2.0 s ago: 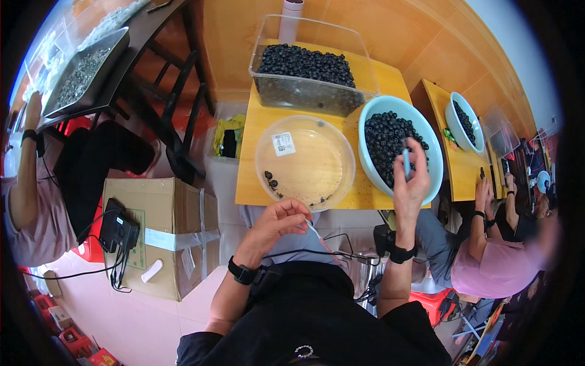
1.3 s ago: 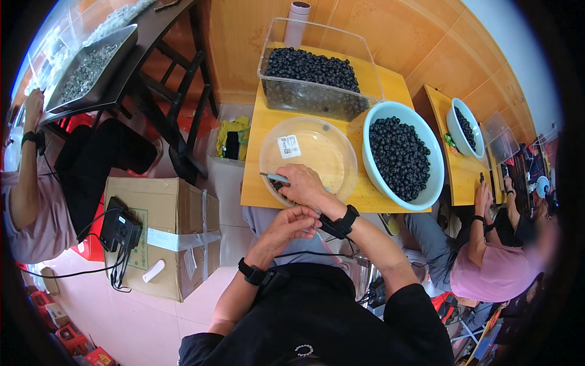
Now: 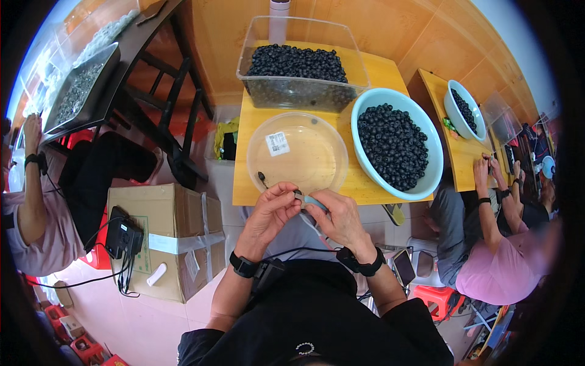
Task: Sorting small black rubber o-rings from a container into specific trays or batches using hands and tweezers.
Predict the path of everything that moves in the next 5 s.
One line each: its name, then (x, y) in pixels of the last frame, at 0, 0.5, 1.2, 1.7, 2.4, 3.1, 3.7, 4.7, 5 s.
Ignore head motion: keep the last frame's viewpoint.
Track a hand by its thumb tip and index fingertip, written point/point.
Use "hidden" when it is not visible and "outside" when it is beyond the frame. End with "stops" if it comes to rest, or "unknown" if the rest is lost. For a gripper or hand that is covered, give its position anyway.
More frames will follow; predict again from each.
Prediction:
light blue craft knife: (314, 202) (312, 201) (314, 205) (319, 199) (388, 149) (258, 171) (303, 182) (307, 197) (308, 199)
small black rubber ring: (261, 176) (261, 176) (261, 176) (261, 176) (261, 176) (261, 178) (285, 191) (292, 195) (293, 195)
left hand: (289, 194)/(294, 187) (287, 195)/(291, 188) (286, 195)/(291, 188) (291, 200)/(294, 193) (293, 209)/(299, 204) (294, 208)/(299, 200) (277, 190)/(284, 184) (284, 194)/(287, 188) (284, 193)/(287, 188)
right hand: (308, 208)/(312, 201) (307, 207)/(310, 199) (309, 209)/(312, 203) (313, 204)/(315, 191) (376, 148)/(382, 132) (268, 178)/(264, 173) (289, 200)/(284, 187) (307, 205)/(307, 197) (308, 204)/(308, 196)

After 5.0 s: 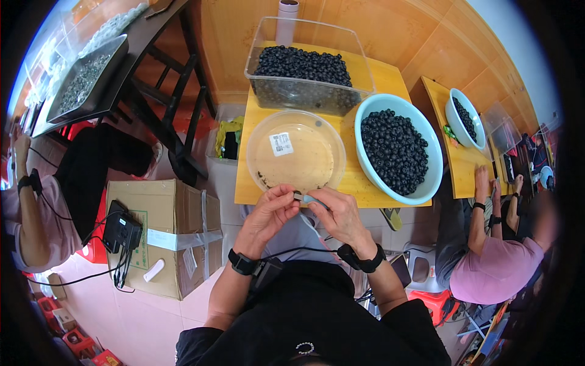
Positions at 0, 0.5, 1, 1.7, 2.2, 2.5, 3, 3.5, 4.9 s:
light blue craft knife: (312, 199) (326, 193) (316, 202) (319, 188) (314, 211) (378, 179) (349, 183) (361, 184) hidden
round clear plastic tray: (295, 156) (295, 156) (295, 156) (295, 156) (295, 156) (295, 156) (295, 156) (306, 161) (432, 147)
small black rubber ring: (297, 195) (302, 197) (302, 199) (304, 210) hidden hidden hidden hidden hidden
left hand: (288, 193)/(291, 188) (293, 198)/(294, 191) (293, 197)/(294, 191) (294, 205)/(295, 199) (300, 207)/(301, 199) (292, 203)/(295, 196) (262, 181)/(260, 176) (255, 188)/(253, 171) (290, 209)/(289, 204)
right hand: (312, 205)/(311, 197) (324, 196)/(325, 192) (315, 208)/(316, 200) (319, 195)/(321, 190) (306, 219)/(307, 202) (369, 183)/(373, 170) (342, 181)/(350, 175) (342, 183)/(340, 178) (452, 181)/(464, 172)

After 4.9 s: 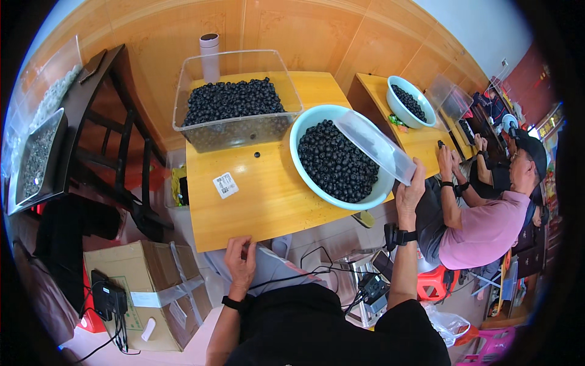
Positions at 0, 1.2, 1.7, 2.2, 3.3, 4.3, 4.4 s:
light blue craft knife: hidden (291, 201) (314, 219) (335, 229) (369, 179) (355, 175) (355, 175)
round clear plastic tray: (375, 147) (237, 205) (238, 195) stops
left hand: (252, 244)/(249, 240) (195, 244)/(193, 239) (187, 239)/(183, 229) outside (157, 132)/(150, 132) (193, 107)/(185, 107) (193, 108)/(185, 107)
right hand: (407, 171)/(416, 159) (282, 207)/(281, 195) (302, 226)/(309, 206) (331, 226)/(321, 210) (371, 188)/(368, 171) (294, 95)/(301, 86) (289, 93)/(297, 86)

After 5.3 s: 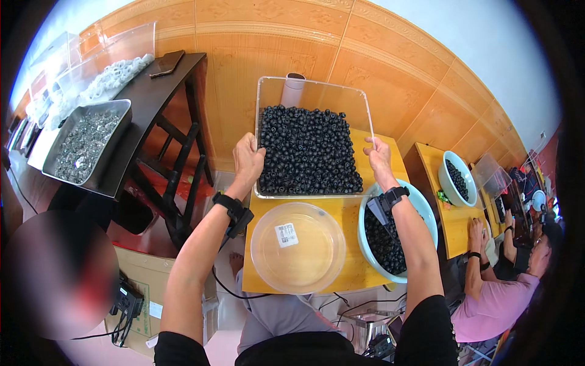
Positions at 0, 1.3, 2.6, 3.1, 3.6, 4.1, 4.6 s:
clear rectangular bin of black rubber parts: (311, 142) (307, 147) (304, 161) stops
left hand: (261, 149)/(249, 151) (251, 166)/(239, 171) (249, 168)/(240, 172) (248, 158)/(240, 161) (252, 169)/(243, 172) (254, 173)/(246, 178) (253, 173)/(246, 179)
right hand: (366, 149)/(366, 140) (365, 145)/(368, 138) (349, 302)/(364, 279) (335, 268)/(338, 255) (331, 267)/(336, 256) (332, 279)/(338, 263) (333, 292)/(341, 272)

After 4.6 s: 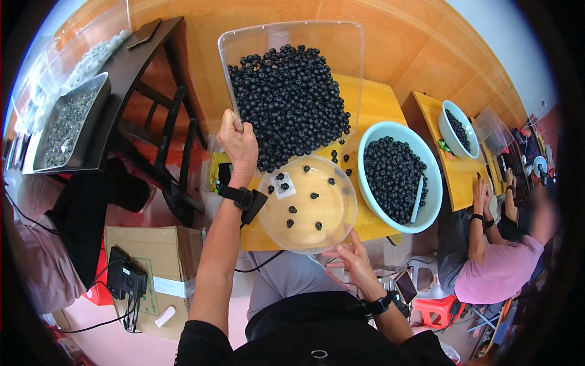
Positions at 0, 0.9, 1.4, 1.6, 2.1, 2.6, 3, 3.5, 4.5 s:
round clear plastic tray: (307, 204) (307, 205) (307, 205) (307, 205) (306, 205) (299, 199) (295, 194) (298, 196) (298, 205)
left hand: (242, 124)/(235, 131) (244, 125)/(237, 131) (243, 126)/(235, 130) (244, 125)/(236, 130) (243, 128)/(236, 119) (247, 141)/(248, 114) (245, 141)/(248, 111) (245, 144)/(247, 110) (239, 140)/(237, 109)
right hand: (337, 247)/(345, 225) (280, 142)/(289, 117) (304, 121)/(313, 105) (335, 117)/(346, 109) (333, 175)/(339, 162) (332, 168)/(333, 170) (331, 165)/(333, 167) (336, 168)/(336, 172) (308, 163)/(314, 142)

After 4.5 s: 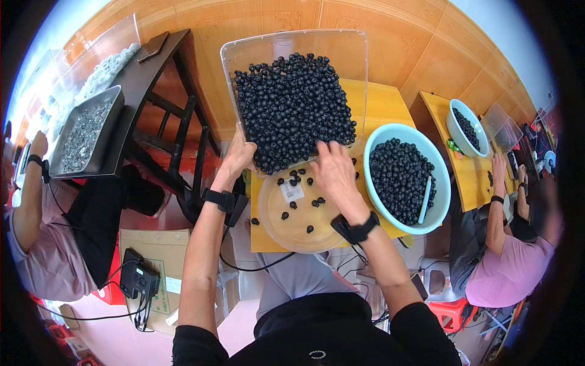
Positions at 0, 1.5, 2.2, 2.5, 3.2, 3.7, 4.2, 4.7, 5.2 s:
right hand: (316, 166)/(320, 145) (331, 129)/(349, 121) (301, 162)/(307, 151) (295, 134)/(301, 115) (290, 164)/(291, 145) (272, 162)/(273, 149) (298, 170)/(295, 150) (281, 134)/(287, 116) (289, 155)/(294, 140)

